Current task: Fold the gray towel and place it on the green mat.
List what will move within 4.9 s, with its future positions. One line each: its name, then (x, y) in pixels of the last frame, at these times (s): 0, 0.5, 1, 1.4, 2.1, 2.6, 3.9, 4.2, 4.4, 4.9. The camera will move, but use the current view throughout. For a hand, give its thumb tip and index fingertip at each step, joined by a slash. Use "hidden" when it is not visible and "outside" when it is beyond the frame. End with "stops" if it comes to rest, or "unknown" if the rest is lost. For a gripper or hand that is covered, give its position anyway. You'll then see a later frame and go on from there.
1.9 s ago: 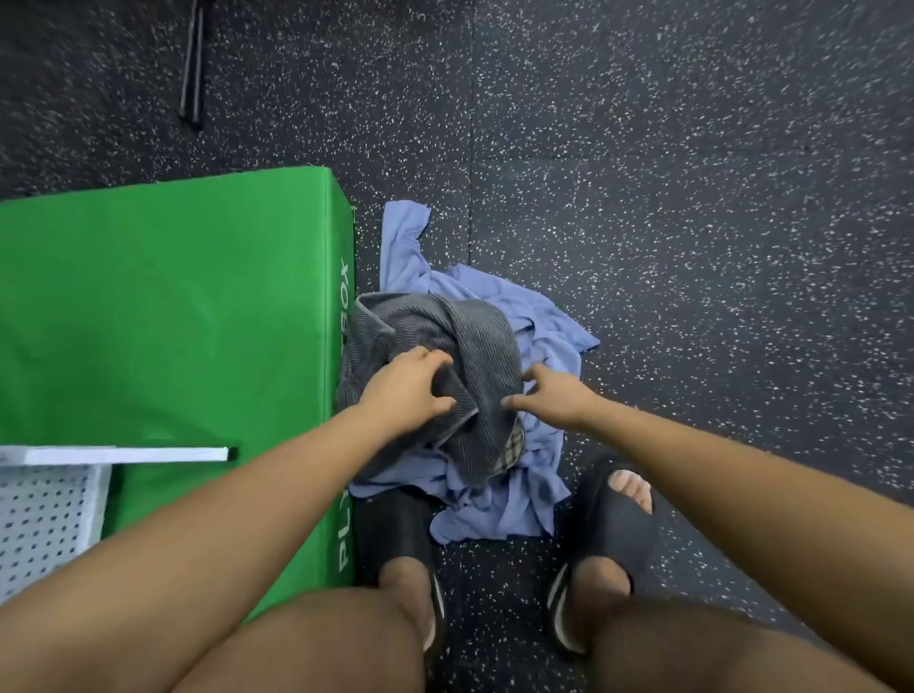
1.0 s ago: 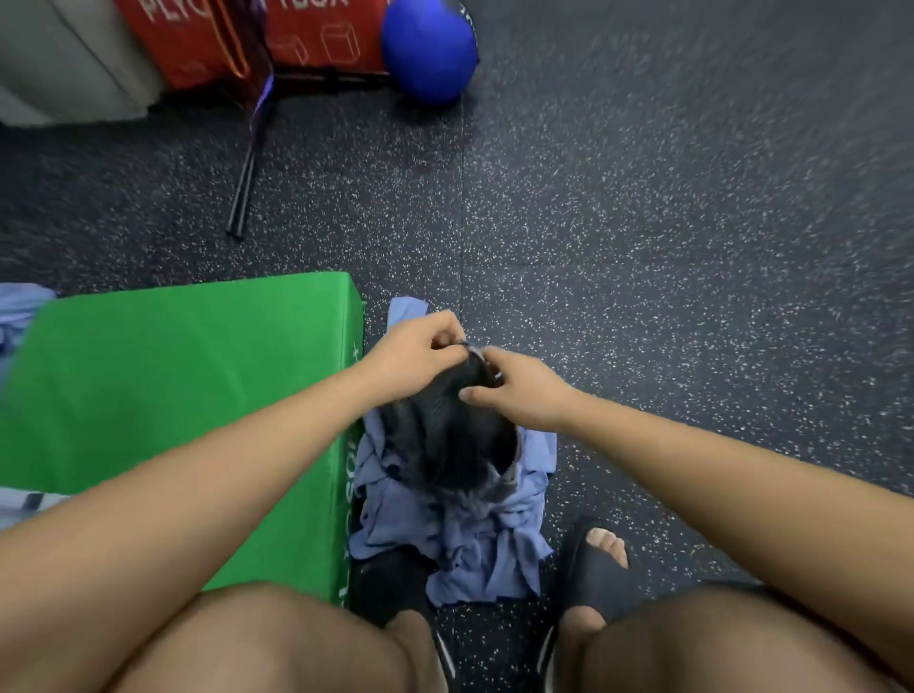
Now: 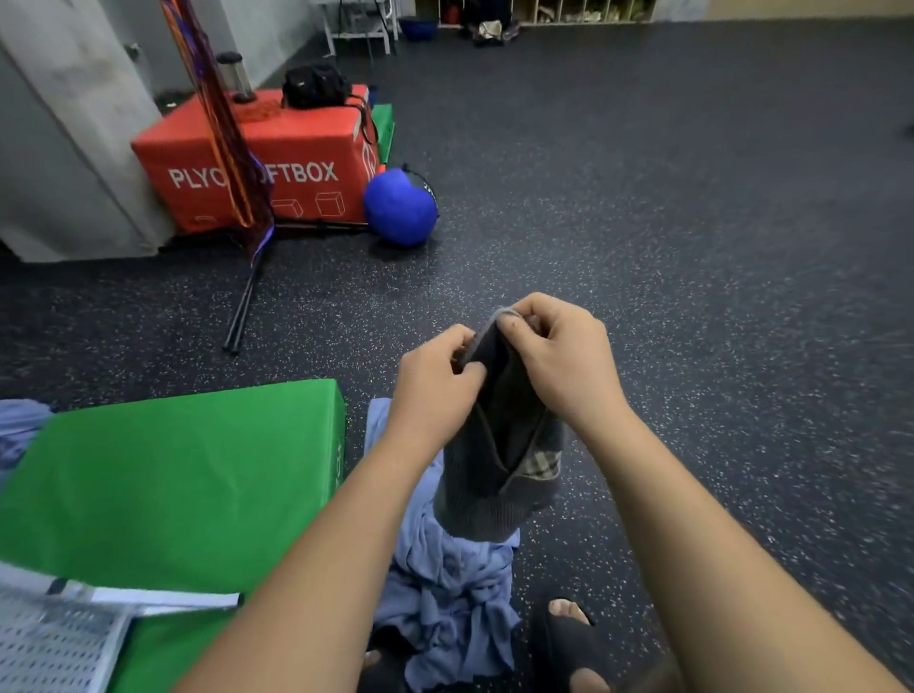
gray towel with plaid stripe: (498, 436) (467, 428) (439, 411) (437, 424) (437, 435) (461, 419) (470, 401) (474, 427) (472, 437) (476, 444)
left hand: (474, 370)/(475, 366) (357, 376)/(358, 368) (315, 373)/(324, 367) (405, 350)/(412, 349) (404, 364)/(406, 360) (438, 394)/(432, 384) (406, 329)/(410, 333) (445, 350)/(434, 320) stops
right hand: (508, 316)/(514, 335) (528, 315)/(533, 325) (558, 325)/(561, 340) (479, 383)/(475, 351) (453, 381)/(449, 372) (480, 329)/(486, 344) (533, 299)/(537, 314) (474, 324)/(477, 331) (462, 337)/(466, 341) (464, 340)/(470, 348)

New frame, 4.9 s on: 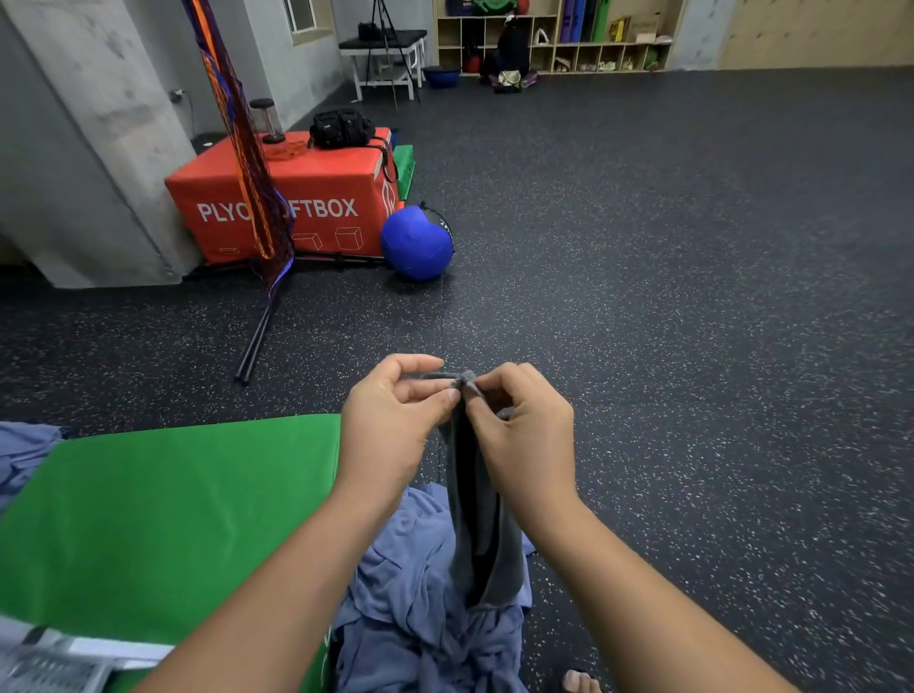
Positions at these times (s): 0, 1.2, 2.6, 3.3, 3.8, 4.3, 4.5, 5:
gray towel with plaid stripe: (483, 507) (462, 473) (484, 442) (490, 488) (527, 475) (517, 468) (540, 472) (552, 468)
left hand: (454, 398)/(439, 371) (427, 383)/(422, 362) (399, 340)/(400, 325) (465, 439)/(455, 411) (487, 492)/(487, 481) (455, 484)/(451, 466) (494, 482)/(506, 455) (525, 470)/(498, 440)
right hand: (472, 391)/(479, 400) (484, 411)/(482, 340) (533, 336)/(549, 301) (494, 369)/(502, 370) (536, 350)/(544, 351) (570, 333)/(575, 336) (559, 332)/(566, 338) (540, 339)/(547, 343)

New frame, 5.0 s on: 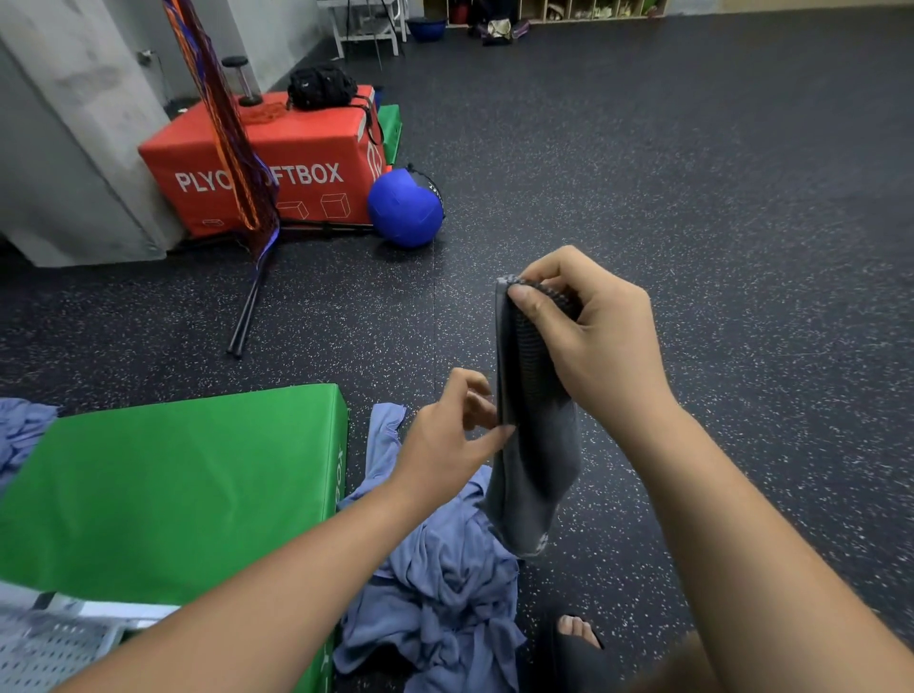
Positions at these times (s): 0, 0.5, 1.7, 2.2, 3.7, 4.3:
gray towel with plaid stripe: (537, 421) (513, 423) (503, 408) (473, 477) (497, 437) (478, 396)
left hand: (513, 426)/(484, 398) (455, 421)/(451, 414) (412, 433)/(409, 432) (433, 409)/(432, 388) (475, 426)/(449, 425) (395, 451)/(360, 443)
right hand: (521, 290)/(529, 294) (542, 289)/(546, 291) (576, 280)/(585, 276) (465, 415)/(449, 404) (496, 367)/(504, 360) (552, 345)/(566, 349)

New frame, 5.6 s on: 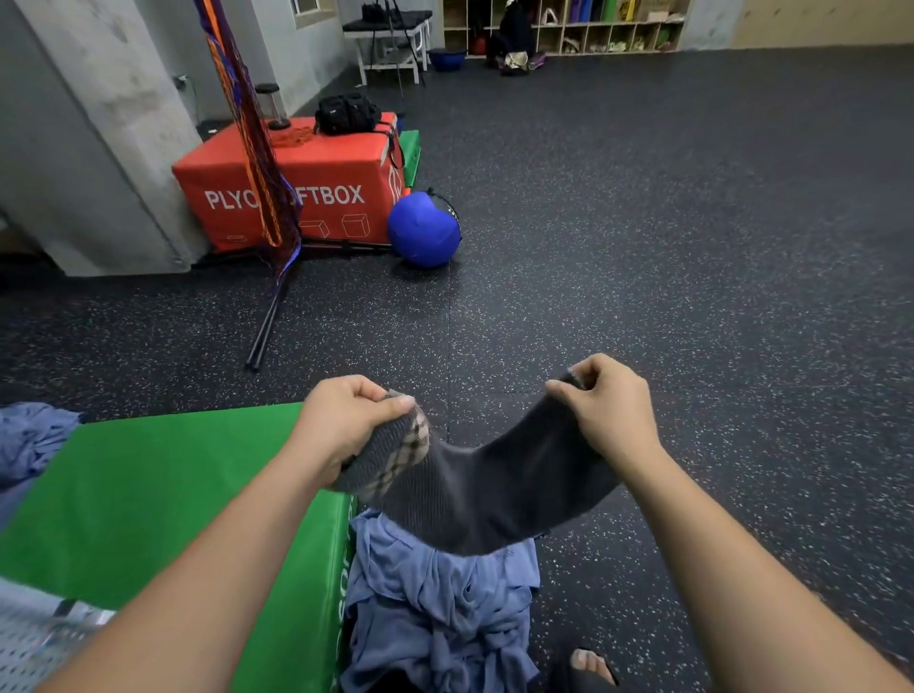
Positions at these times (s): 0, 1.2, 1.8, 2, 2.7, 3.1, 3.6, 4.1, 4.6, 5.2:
gray towel with plaid stripe: (486, 489) (450, 480) (488, 454) (485, 444) (423, 494) (490, 474) (500, 419) (474, 422) (445, 459) (427, 439)
left hand: (416, 402)/(389, 406) (475, 415)/(473, 397) (445, 436)/(438, 407) (425, 421)/(418, 390) (455, 422)/(449, 396) (452, 477)/(457, 451) (409, 457)/(403, 448) (392, 392)/(385, 391) (445, 387)/(440, 392) (433, 359)/(434, 386)
right hand: (549, 384)/(570, 387) (476, 412)/(479, 372) (511, 382)/(519, 380) (530, 371)/(535, 374) (466, 435)/(469, 414) (476, 405)/(482, 403) (580, 347)/(587, 354) (565, 349)/(573, 359) (454, 401)/(468, 399) (436, 413)/(434, 398)

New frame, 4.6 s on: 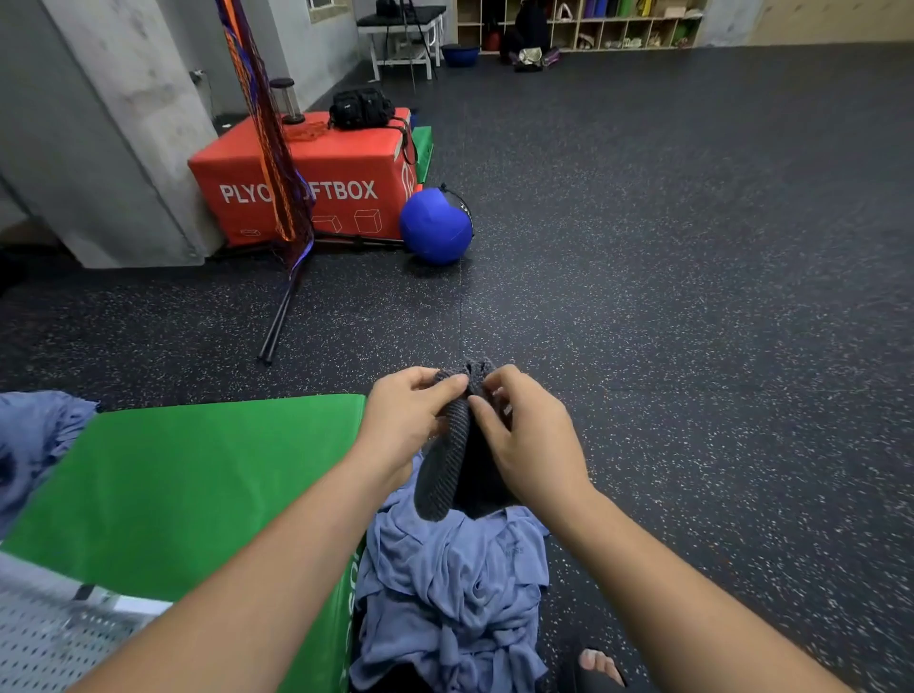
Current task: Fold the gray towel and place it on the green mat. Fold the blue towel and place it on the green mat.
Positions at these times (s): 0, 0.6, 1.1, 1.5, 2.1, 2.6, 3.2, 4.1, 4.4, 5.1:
gray towel with plaid stripe: (463, 454) (443, 432) (452, 433) (480, 430) (507, 391) (565, 391) (517, 406) (243, 513) (208, 523) (167, 532)
left hand: (463, 382)/(458, 387) (452, 353)/(453, 381) (440, 379)/(445, 368) (431, 369)/(439, 359) (552, 517)/(551, 460) (456, 428)/(473, 436) (470, 423)/(471, 395) (271, 493)/(262, 482) (217, 506)/(205, 498) (226, 547)/(205, 538)
right hand: (473, 396)/(487, 394) (456, 408)/(454, 392) (496, 441)/(499, 344) (530, 375)/(541, 376) (546, 354)/(560, 361) (601, 351)/(618, 357) (561, 369)/(589, 360) (327, 521)/(336, 507) (280, 522)/(291, 519) (240, 573)/(245, 545)

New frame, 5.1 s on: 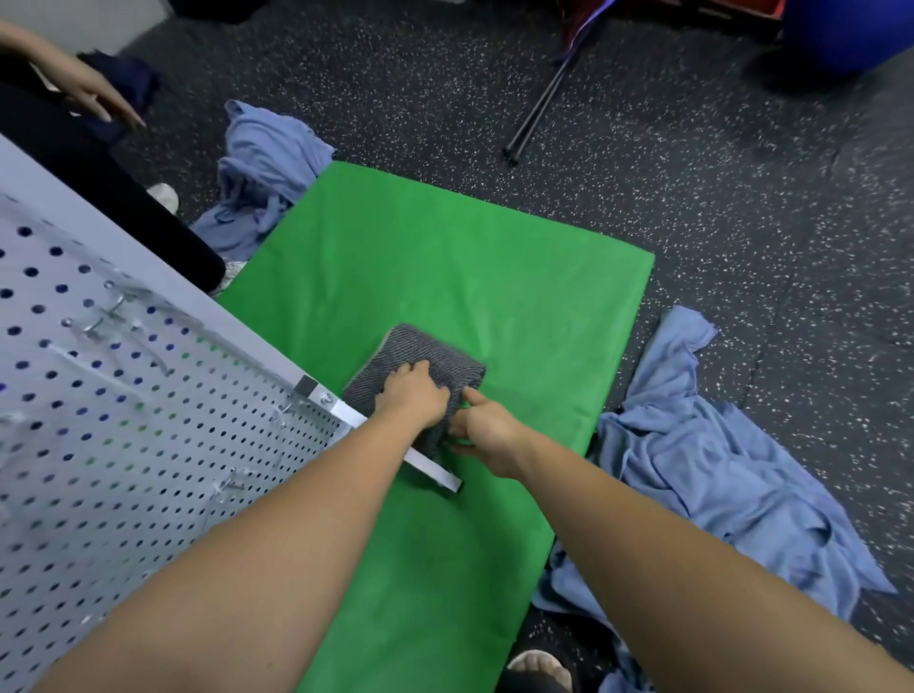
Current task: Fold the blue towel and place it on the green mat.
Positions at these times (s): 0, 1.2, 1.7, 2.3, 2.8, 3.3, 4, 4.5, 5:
gray towel with plaid stripe: (418, 372) (449, 416) stops
blue towel: hidden (708, 500) outside hidden hidden hidden hidden hidden hidden
left hand: (444, 385)/(421, 359) (667, 440)/(666, 440) outside unknown
right hand: (456, 428)/(462, 391) (797, 503)/(778, 487) outside unknown

